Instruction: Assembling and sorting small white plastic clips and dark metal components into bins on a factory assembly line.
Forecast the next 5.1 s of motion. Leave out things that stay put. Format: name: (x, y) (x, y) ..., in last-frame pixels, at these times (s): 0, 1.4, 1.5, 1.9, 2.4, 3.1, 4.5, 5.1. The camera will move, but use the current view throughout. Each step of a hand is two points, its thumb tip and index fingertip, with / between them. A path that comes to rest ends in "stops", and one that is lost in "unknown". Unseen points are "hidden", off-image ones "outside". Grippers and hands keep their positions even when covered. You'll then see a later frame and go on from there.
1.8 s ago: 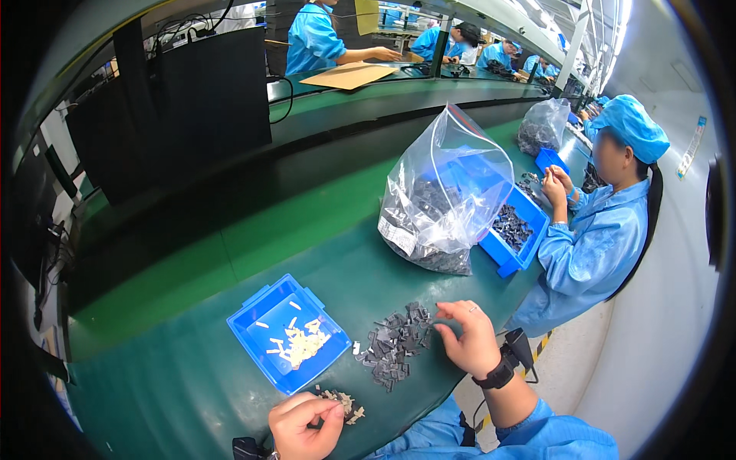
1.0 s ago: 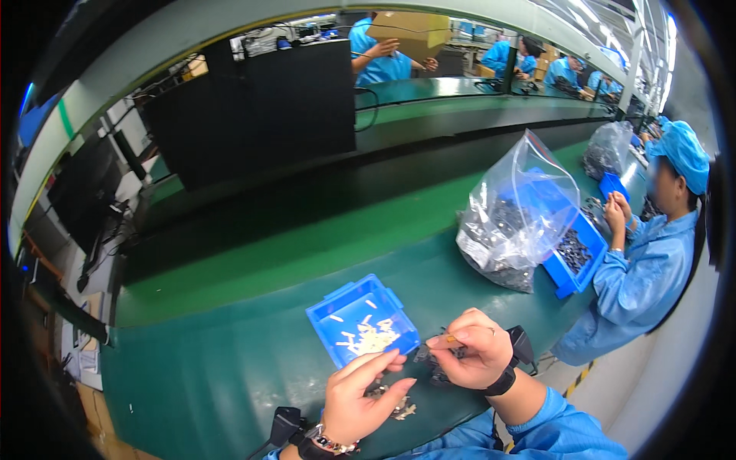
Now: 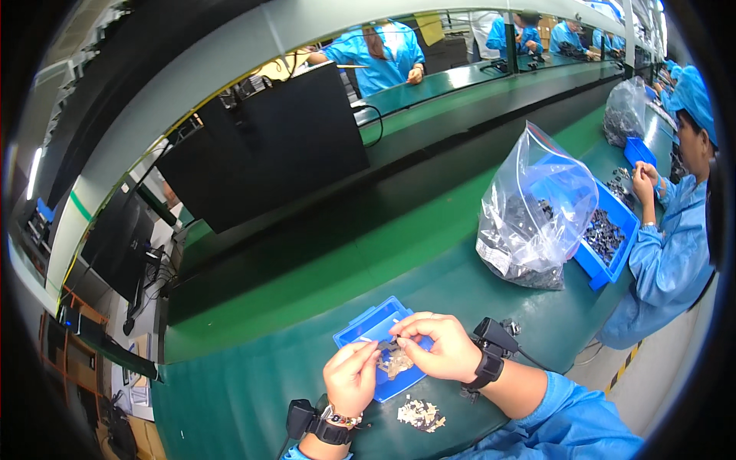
small dark flat component: (388, 344) (391, 357) (391, 357) (390, 361) (389, 366) (397, 388) (389, 379) (418, 406)
left hand: (376, 352)/(379, 343) (381, 361)/(385, 351) (382, 361)/(385, 352) (382, 366)/(383, 361) (382, 374)/(382, 367) (381, 389)/(392, 387) (386, 384)/(387, 375) (401, 404)/(408, 394)
right hand: (400, 346)/(398, 340) (400, 360)/(403, 360) (400, 361)/(403, 359) (397, 364)/(400, 361) (387, 374)/(392, 372) (400, 393)/(405, 395) (398, 398)/(389, 387) (400, 415)/(396, 404)

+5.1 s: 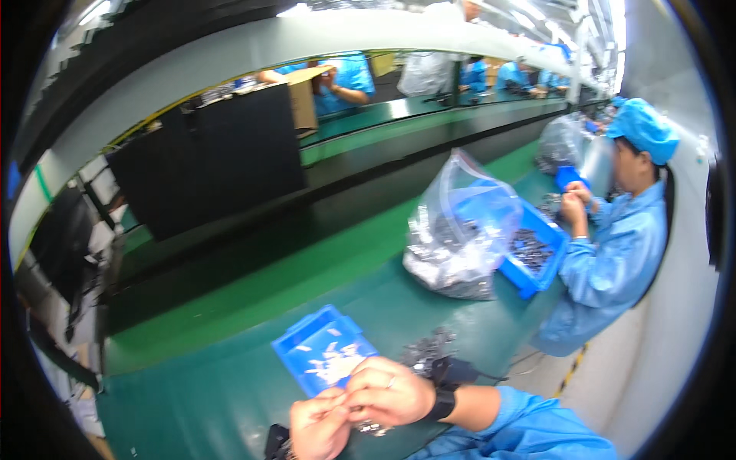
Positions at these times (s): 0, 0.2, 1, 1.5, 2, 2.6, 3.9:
small beige-backed adhesive strip: hidden hidden hidden hidden (362, 393) (332, 372) (337, 370)
left hand: (348, 406)/(354, 396) (365, 418)/(375, 406) (327, 422)/(329, 416) (350, 425)/(352, 420) (350, 403)/(350, 390) (333, 379)/(331, 376) (330, 383)/(331, 382)
right hand: (349, 414)/(344, 402) (382, 418)/(382, 407) (439, 381)/(430, 376) (404, 423)/(397, 419) (378, 396)/(377, 395) (345, 373)/(336, 368) (354, 374)/(346, 369)

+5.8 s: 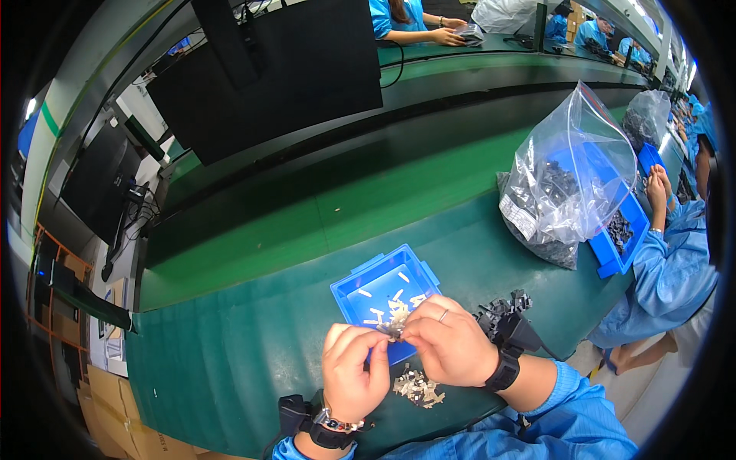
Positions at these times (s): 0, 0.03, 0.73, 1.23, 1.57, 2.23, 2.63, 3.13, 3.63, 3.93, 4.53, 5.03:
small beige-backed adhesive strip: (392, 330) (392, 330) (380, 335) (399, 365) (413, 384) (442, 382) (473, 372) hidden hidden hidden hidden hidden
small dark component with yellow tab: hidden hidden hidden hidden hidden hidden hidden (526, 316) (455, 383) (449, 378) stops
left hand: (383, 339)/(384, 340) (381, 338)/(382, 339) (359, 346)/(362, 343) (397, 375)/(399, 387) (405, 378)/(407, 386) (438, 384)/(437, 387) (446, 387)/(439, 380) (444, 386)/(441, 384) (455, 394)/(451, 370) (447, 386)/(445, 371) (445, 381)/(444, 369) unknown
right hand: (412, 339)/(409, 336) (413, 337)/(410, 335) (414, 349)/(402, 338) (431, 400)/(427, 389) (438, 401)/(430, 395) (449, 387)/(450, 382) (476, 376)/(480, 375) (533, 321)/(535, 303) (459, 381)/(483, 379) (454, 383)/(471, 372) (462, 383)/(463, 382) (461, 385)/(462, 382)

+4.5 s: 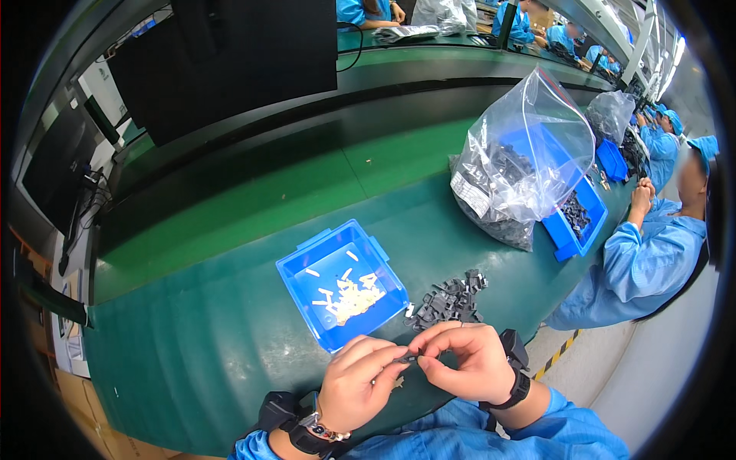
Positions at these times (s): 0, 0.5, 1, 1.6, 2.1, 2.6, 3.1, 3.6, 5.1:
small dark component with yellow tab: (408, 356) (407, 358) (408, 359) (408, 360) (408, 360) (409, 361) (410, 365) (394, 361) (387, 371)
right hand: (422, 365)/(423, 364) (421, 368)/(422, 364) (420, 369)/(422, 362) (420, 369)/(422, 362) (420, 370)/(423, 364) (418, 368)/(421, 364) (418, 364)/(417, 366) (403, 362)/(392, 356) (394, 389)/(393, 373)

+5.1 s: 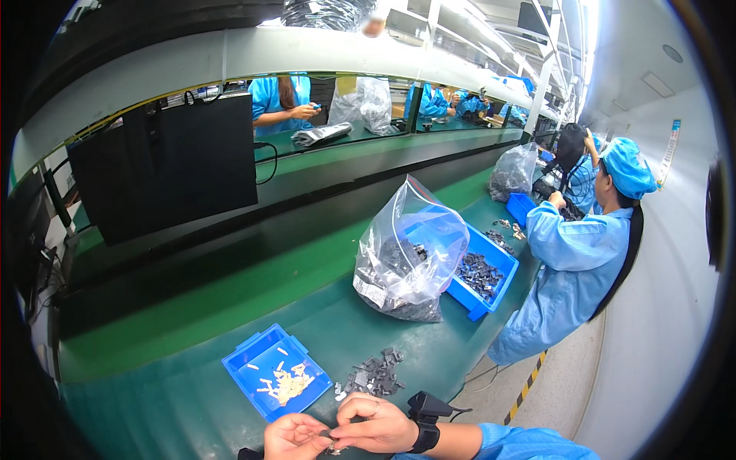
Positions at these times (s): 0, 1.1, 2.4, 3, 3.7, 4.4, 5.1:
left hand: (327, 438)/(318, 422) (305, 432)/(302, 427) (267, 423)/(263, 423) (276, 422)/(272, 421) (262, 427)/(259, 425) (281, 439)/(286, 426) (291, 436)/(286, 432)
right hand: (336, 447)/(328, 434) (409, 384)/(413, 375) (384, 380)/(371, 377) (342, 435)/(334, 429) (324, 440)/(323, 432) (304, 441)/(302, 440) (307, 440)/(305, 435)

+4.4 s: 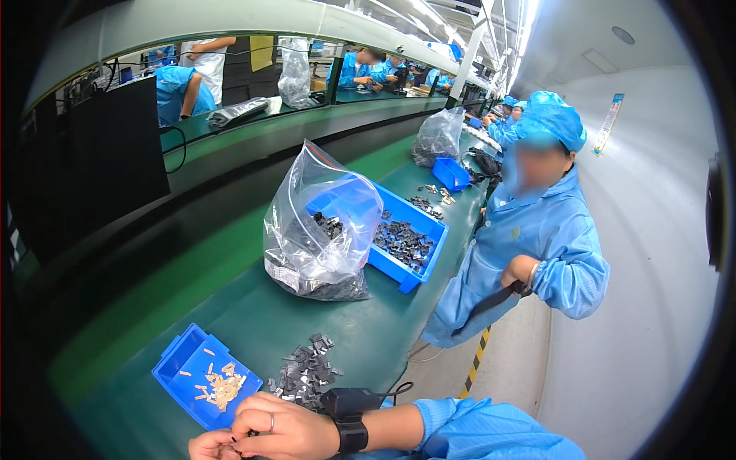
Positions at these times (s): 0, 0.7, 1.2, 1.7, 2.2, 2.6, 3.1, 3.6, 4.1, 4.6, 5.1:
small beige-backed adhesive strip: (228, 445) (239, 442) (284, 427) (290, 421) hidden hidden hidden hidden hidden (248, 435) (259, 426)
left hand: (230, 450)/(232, 434) (238, 445)/(233, 441) (290, 432)/(282, 432) (294, 427)/(283, 426) (252, 442)/(243, 432) (250, 446)/(247, 441) (250, 445)/(246, 442) (250, 444)/(245, 440) (250, 443)/(246, 440) (250, 442)/(246, 437) (261, 439)/(255, 428)
right hand: (246, 451)/(244, 450) (250, 449)/(246, 443) (284, 436)/(280, 422) (294, 421)/(291, 421) (270, 442)/(260, 438) (265, 444)/(260, 442) (262, 445)/(258, 444) (263, 445)/(258, 445) (262, 442)/(255, 439) (263, 438)/(251, 434) (267, 426)/(254, 418)

